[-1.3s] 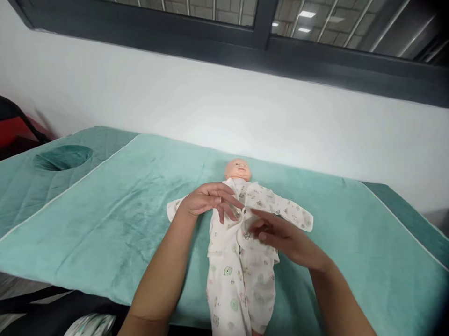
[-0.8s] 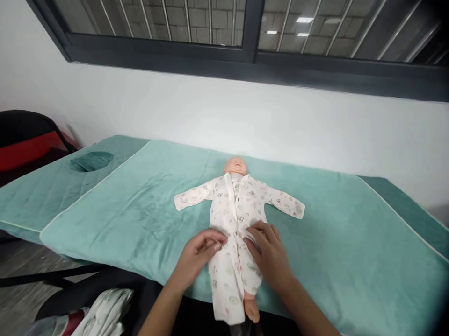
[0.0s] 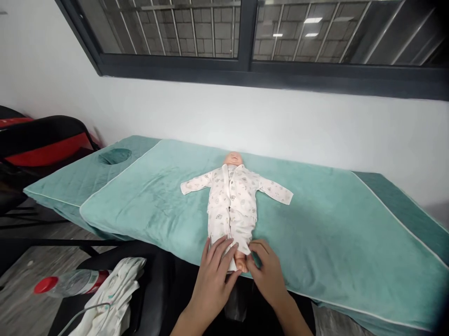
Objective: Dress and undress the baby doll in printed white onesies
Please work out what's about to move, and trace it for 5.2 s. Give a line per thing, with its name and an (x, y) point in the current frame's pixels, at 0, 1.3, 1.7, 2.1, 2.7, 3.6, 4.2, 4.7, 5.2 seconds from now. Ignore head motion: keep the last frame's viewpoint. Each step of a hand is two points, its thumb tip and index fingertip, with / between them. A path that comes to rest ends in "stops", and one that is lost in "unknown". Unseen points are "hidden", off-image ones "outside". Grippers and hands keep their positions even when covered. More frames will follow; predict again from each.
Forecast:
left hand: (235, 267)/(239, 247) (232, 163)/(233, 167) (234, 157)/(234, 160) (232, 161)/(234, 161) (233, 162)/(233, 163) (231, 162)/(230, 161) (231, 162)/(230, 160) stops
right hand: (251, 253)/(246, 253) (238, 166)/(241, 171) (236, 160)/(236, 165) (236, 159)/(235, 163) (233, 162)/(233, 165) (233, 162)/(232, 164) (232, 167)/(234, 166) (231, 165)/(232, 164) (234, 162)/(236, 163)

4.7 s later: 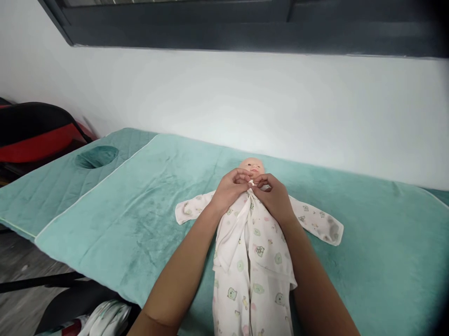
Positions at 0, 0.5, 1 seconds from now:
left hand: (254, 186)/(252, 176) (251, 185)/(251, 178) (251, 205)/(254, 203)
right hand: (254, 186)/(255, 183) (259, 181)/(260, 182) (257, 204)/(267, 211)

